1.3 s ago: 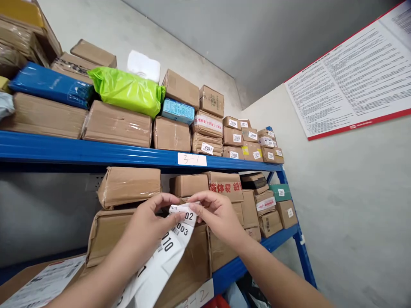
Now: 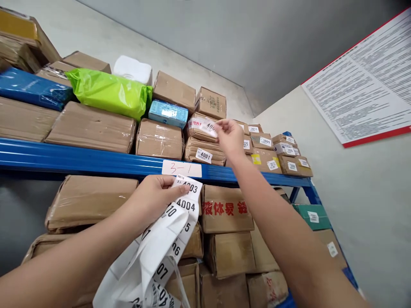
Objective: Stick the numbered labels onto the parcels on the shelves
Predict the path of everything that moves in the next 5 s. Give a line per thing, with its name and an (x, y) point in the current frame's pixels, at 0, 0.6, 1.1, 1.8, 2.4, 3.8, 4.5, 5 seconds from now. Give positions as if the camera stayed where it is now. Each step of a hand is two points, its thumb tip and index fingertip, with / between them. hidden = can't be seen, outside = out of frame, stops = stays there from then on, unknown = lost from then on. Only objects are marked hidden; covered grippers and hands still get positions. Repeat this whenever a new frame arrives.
long strip of numbered labels: (157, 244) (165, 244) (166, 239) (151, 216) (167, 246) outside (94, 241) (83, 233)
label 4002: (209, 127) (216, 132) stops
label 4003: (188, 187) (183, 171) (186, 163) (212, 107) stops
label 4004: (185, 205) (185, 192) (183, 181) (176, 163) (179, 190) (165, 140) stops
label 4005: (184, 227) hidden hidden (166, 182) (175, 214) (103, 191) (123, 144) (172, 112)
label 4006: (174, 249) hidden hidden hidden hidden (113, 221) (132, 166) (133, 151)
label 4007: (161, 271) hidden hidden hidden hidden (106, 258) (130, 189) (127, 174)
label 4010: hidden hidden hidden hidden hidden outside (101, 271) (120, 228)
left hand: (192, 184)/(188, 192) (191, 170)/(188, 185) (196, 169)/(187, 181) (178, 167)/(168, 186) (183, 198)/(176, 222) (112, 197)/(125, 195) (126, 158)/(131, 172) (121, 159)/(131, 174)
right hand: (213, 130)/(212, 129) (185, 172)/(182, 164) (187, 160)/(192, 160) (214, 108)/(214, 102) (190, 176)/(183, 165) (97, 181)/(114, 178) (139, 135)/(143, 137) (176, 116)/(180, 106)

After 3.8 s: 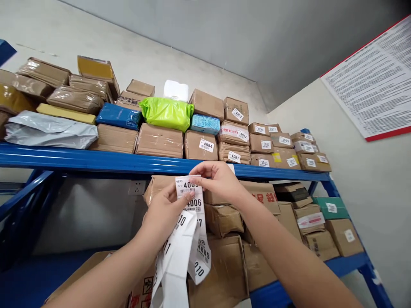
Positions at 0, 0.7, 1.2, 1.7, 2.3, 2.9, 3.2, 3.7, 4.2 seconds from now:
long strip of numbered labels: (181, 244) (184, 215) (180, 210) (191, 207) (184, 196) (164, 209) (147, 232) (112, 270) (63, 272)
label 4005: (189, 185) (190, 153) (208, 122) stops
label 4006: (192, 204) (195, 168) (196, 158) (199, 147) (209, 100) (209, 106) stops
label 4007: (198, 223) (196, 183) (195, 173) (199, 161) (202, 144) (191, 152) (189, 174) (147, 178) (161, 145)
label 4008: hidden hidden (199, 190) (204, 175) (207, 157) (197, 171) (187, 197) (152, 203) (125, 206)
label 4009: (204, 251) hidden hidden hidden (212, 171) (201, 188) (186, 217) (155, 228) (131, 231)
label 4010: (198, 270) (200, 229) (201, 207) (206, 197) hidden hidden hidden hidden hidden
left hand: (196, 188)/(192, 188) (194, 163)/(192, 172) (193, 164)/(194, 173) (199, 155)/(198, 162) (196, 148)/(194, 159) (181, 160)/(182, 174) (182, 183)/(180, 179) (145, 176)/(147, 194) (118, 193)/(116, 204)
right hand: (187, 179)/(190, 177) (197, 146)/(199, 146) (211, 124)/(213, 116) (195, 152)/(202, 145) (212, 99)/(210, 100) (198, 115)/(191, 124) (180, 175)/(187, 169) (149, 174)/(155, 175) (164, 142)/(170, 133)

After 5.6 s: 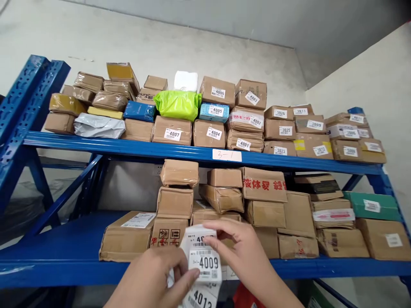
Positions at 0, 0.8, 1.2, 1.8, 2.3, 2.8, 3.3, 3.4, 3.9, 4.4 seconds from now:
long strip of numbered labels: (199, 274) (141, 204) (123, 192) (144, 187) (140, 181) (119, 179) (113, 190) (111, 192) (96, 198) (101, 203)
label 4008: (200, 239) (168, 111) (179, 105) stops
label 4009: (205, 263) (167, 159) (147, 153) (156, 146) (180, 87) (187, 85) (183, 85) stops
label 4010: hidden (156, 173) (134, 166) (142, 155) (148, 147) (124, 148) (123, 157) (122, 154) (109, 157) (131, 133)
label 4012: hidden (157, 189) (137, 181) (145, 171) (152, 163) (127, 164) (132, 170) (130, 169) (115, 171) (120, 159)
label 4013: (203, 299) hidden hidden hidden hidden (133, 180) (137, 184) (136, 183) (130, 178) (125, 173)
left hand: (196, 272)/(185, 283) (162, 163)/(163, 170) (141, 155)/(145, 172) (151, 140)/(157, 146) (156, 146)/(154, 157) (132, 150)/(129, 164) (134, 163)/(142, 155) (132, 159)/(139, 163) (123, 163)/(131, 163) (121, 160)/(128, 167)
right hand: (204, 236)/(200, 228) (173, 109)/(174, 111) (180, 105)/(183, 96) (149, 143)/(157, 139) (182, 86)/(183, 85) (189, 88)/(189, 79) (124, 158)/(134, 155) (122, 155)/(134, 153) (116, 158)/(127, 156) (141, 132)/(141, 134)

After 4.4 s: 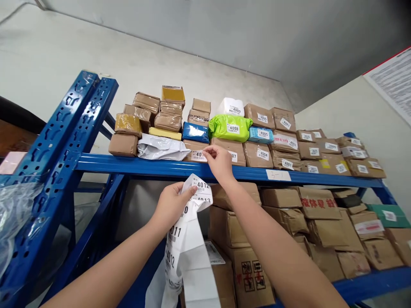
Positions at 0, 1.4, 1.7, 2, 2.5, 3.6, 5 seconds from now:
long strip of numbered labels: (186, 240) (188, 221) (180, 218) (189, 216) (172, 219) (181, 212) (231, 277)
label 4012: (201, 185) (189, 162) (192, 164) (187, 151) (196, 132) stops
label 4013: (202, 200) (197, 174) (195, 178) (195, 161) (190, 163) (187, 155) (233, 182)
left hand: (199, 185)/(197, 192) (195, 164)/(192, 172) (197, 168)/(194, 171) (191, 153)/(186, 166) (188, 160)/(183, 174) (195, 159)/(191, 160) (228, 192)/(220, 187)
right hand: (202, 153)/(201, 155) (189, 162)/(193, 158) (192, 163)/(194, 158) (190, 148)/(191, 148) (200, 131)/(201, 121) (190, 148)/(192, 148) (229, 178)/(228, 175)

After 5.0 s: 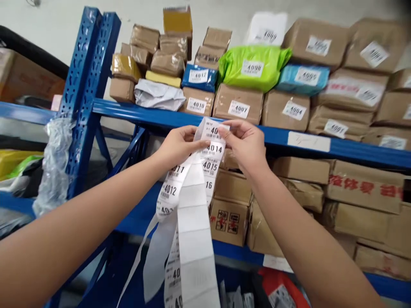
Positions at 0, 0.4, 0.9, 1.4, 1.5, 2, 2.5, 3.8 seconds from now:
long strip of numbered labels: (191, 210) (197, 222) (168, 171) (160, 152) (159, 152) (159, 151) (165, 151) (155, 129)
label 4013: (215, 131) (213, 140) (208, 55) (208, 57) (208, 58) (192, 56) (180, 50) hidden
left hand: (212, 143)/(208, 139) (213, 154)/(207, 156) (190, 137)/(171, 141) (173, 120)/(162, 130) (172, 119)/(163, 130) (171, 119)/(168, 129) (179, 112)/(181, 119) (153, 118)/(147, 133)
right hand: (216, 129)/(219, 127) (218, 135)/(217, 133) (217, 53)/(213, 51) (215, 57)/(212, 55) (213, 57)/(210, 59) (182, 57)/(187, 60) (180, 87)/(183, 85) (204, 53)/(234, 13)

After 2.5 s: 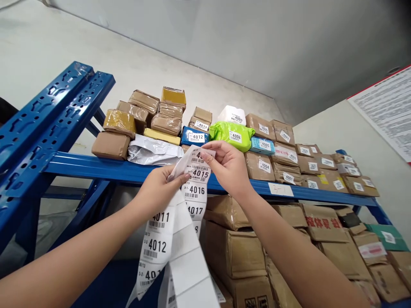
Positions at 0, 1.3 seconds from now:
long strip of numbered labels: (179, 227) (156, 192)
left hand: (192, 174)/(189, 178) (156, 179)/(141, 197)
right hand: (199, 153)/(199, 150) (191, 117)/(213, 100)

